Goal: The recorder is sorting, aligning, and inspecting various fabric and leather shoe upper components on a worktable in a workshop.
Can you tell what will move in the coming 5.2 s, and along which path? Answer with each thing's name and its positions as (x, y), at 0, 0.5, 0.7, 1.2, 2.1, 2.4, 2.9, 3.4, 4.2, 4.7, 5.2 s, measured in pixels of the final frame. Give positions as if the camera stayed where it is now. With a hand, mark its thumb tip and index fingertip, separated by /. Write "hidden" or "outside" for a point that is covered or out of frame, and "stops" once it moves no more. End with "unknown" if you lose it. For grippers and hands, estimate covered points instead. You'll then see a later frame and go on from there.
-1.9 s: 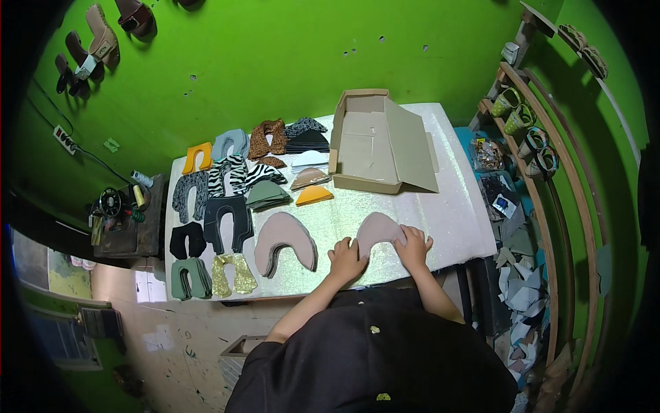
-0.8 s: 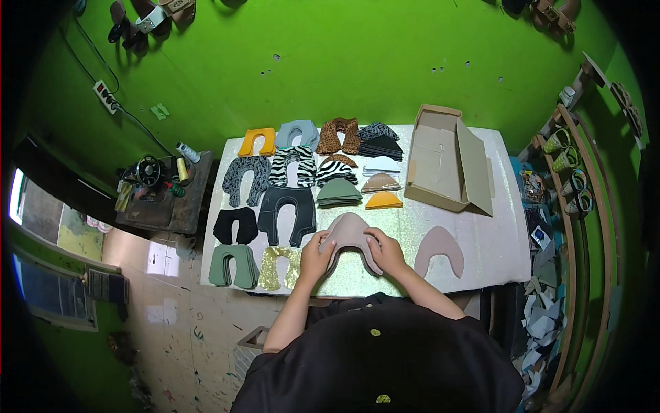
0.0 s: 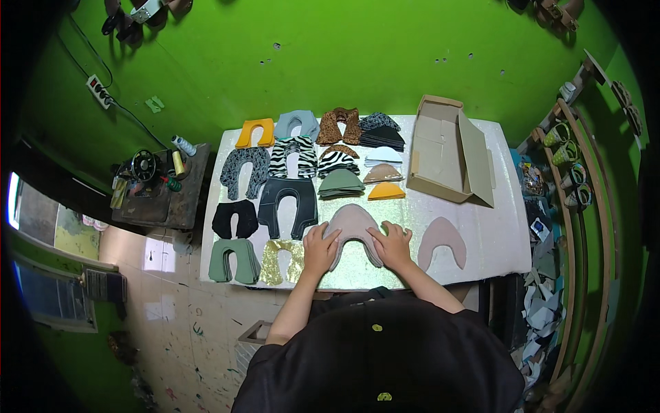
thin stack of pink U-shaped uppers: (442, 232) (439, 233) (439, 233) (434, 226) (351, 220) (351, 219) (356, 221) (356, 221) hidden hidden hidden
open cardboard shoebox: (449, 154) (449, 154) (449, 154) (449, 154) (449, 154) (449, 154) (449, 154) (449, 154) (449, 154) (463, 157) (494, 154)
left hand: (336, 242)/(340, 231) (406, 250)/(407, 239) (420, 257)/(415, 240) (419, 249)/(415, 243) (329, 239)/(324, 239) (337, 239)/(331, 223) (350, 243)/(346, 224) (358, 238)/(359, 222) (425, 211)/(431, 193) (450, 204)/(450, 199) (490, 196)/(491, 191)
right hand: (376, 242)/(371, 231) (438, 245)/(454, 231) (444, 249)/(460, 238) (452, 241)/(452, 236) (372, 235)/(376, 233) (361, 235)/(366, 218) (361, 243)/(367, 223) (404, 265)/(415, 250) (461, 227)/(464, 208) (478, 207)/(475, 203) (509, 199)/(508, 195)

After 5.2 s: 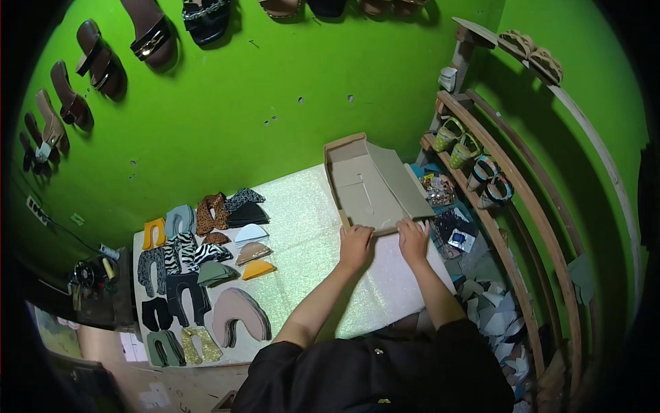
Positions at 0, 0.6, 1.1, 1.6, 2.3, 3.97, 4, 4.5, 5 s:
bundle of large green leather uppers: hidden (496, 273) (496, 273) (496, 273) (482, 266) (492, 290) (491, 290) (444, 288) (386, 289)
pale blue leather pieces: hidden hidden hidden hidden hidden hidden hidden (457, 263) (409, 256)
left hand: (373, 238)/(373, 232) (386, 255)/(382, 235) (424, 292)/(424, 285) (452, 286)/(454, 274) (473, 289)/(476, 275) (467, 294)/(468, 292) (465, 293)/(467, 292) (407, 290)/(417, 284) (343, 297)/(333, 293)
right hand: (401, 231)/(398, 227) (410, 282)/(417, 262) (454, 300)/(462, 293) (483, 268)/(499, 263) (475, 278)/(490, 258) (474, 313)/(477, 301) (472, 312)/(475, 301) (436, 306)/(428, 297) (407, 290)/(405, 268)

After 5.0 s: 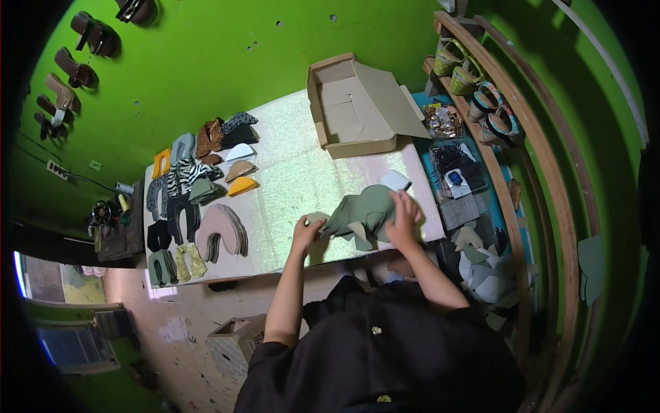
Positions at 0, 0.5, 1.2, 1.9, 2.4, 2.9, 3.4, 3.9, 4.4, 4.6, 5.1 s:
bundle of large green leather uppers: (361, 215) (363, 215) (335, 215) (327, 215) (332, 217) stops
pale blue leather pieces: (395, 182) (395, 182) (395, 182) (391, 190) (397, 189) (471, 239) hidden hidden hidden hidden hidden
small folded bunch of green leather pieces: hidden hidden hidden hidden hidden hidden (466, 238) (466, 245) (464, 235) (468, 242) (481, 247)
grey rhinestone mesh sheet: (461, 212) (461, 212) (461, 212) (461, 212) (461, 212) (461, 212) (461, 212) (461, 212) (463, 208) (465, 208) (486, 212)
left hand: (321, 219)/(315, 215) (350, 218)/(342, 212) (320, 214)/(307, 195) (358, 221)/(362, 203) (375, 214)/(372, 194) (426, 239)/(431, 218) (462, 253)/(453, 231) (467, 249)/(464, 246) (456, 227)/(442, 208) (456, 227)/(442, 209) (466, 235)/(463, 224)
right hand: (389, 222)/(388, 196) (385, 211)/(392, 204) (373, 216)/(381, 199) (369, 224)/(373, 220) (385, 214)/(395, 216) (465, 257)/(472, 259) (464, 258)/(475, 243) (467, 252)/(470, 241) (461, 244)/(470, 229) (466, 248)/(471, 239) (477, 244)/(483, 238)

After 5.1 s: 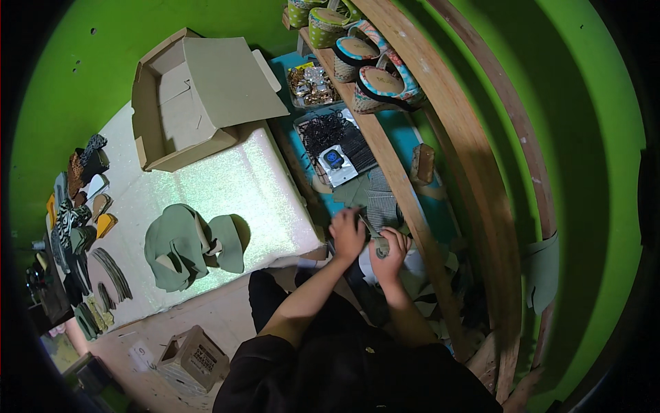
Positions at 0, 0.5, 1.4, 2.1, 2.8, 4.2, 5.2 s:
small folded bunch of green leather pieces: (379, 245) (379, 219) (293, 233) hidden hidden hidden hidden
bunch of green half-moon leather pieces: (353, 193) (346, 192) (236, 223) (211, 197) (211, 197) (207, 203) (182, 219)
green leather piece with beige backing: hidden hidden hidden (181, 212) (181, 212) (181, 212) (167, 211)
left hand: (362, 224)/(356, 210) (351, 206)/(344, 198) (229, 238)/(224, 221) (277, 242)/(267, 214) (306, 245)/(292, 216) (139, 248)/(128, 235) (145, 250)/(143, 238)
right hand: (373, 240)/(381, 233) (372, 223)/(381, 214) (283, 233)/(292, 222) (330, 215)/(337, 212) (347, 215)/(350, 210) (212, 200)/(212, 177) (162, 206)/(164, 202)

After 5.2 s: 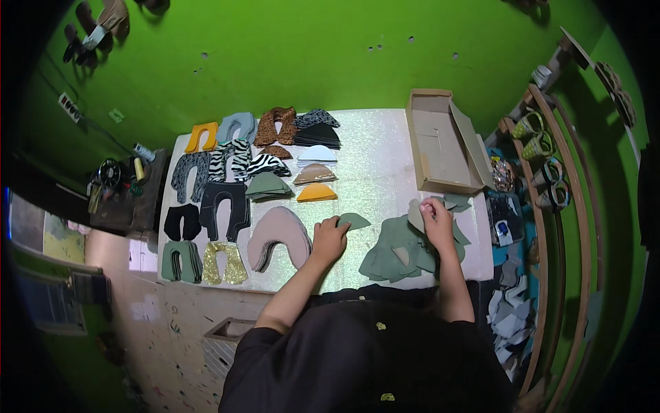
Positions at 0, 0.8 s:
green half-moon leather piece: (354, 221) (334, 233)
green leather piece with beige backing: (418, 216) (340, 229)
left hand: (345, 235)/(348, 224) (325, 239)/(325, 240)
right hand: (420, 210)/(422, 208) (353, 234)/(349, 212)

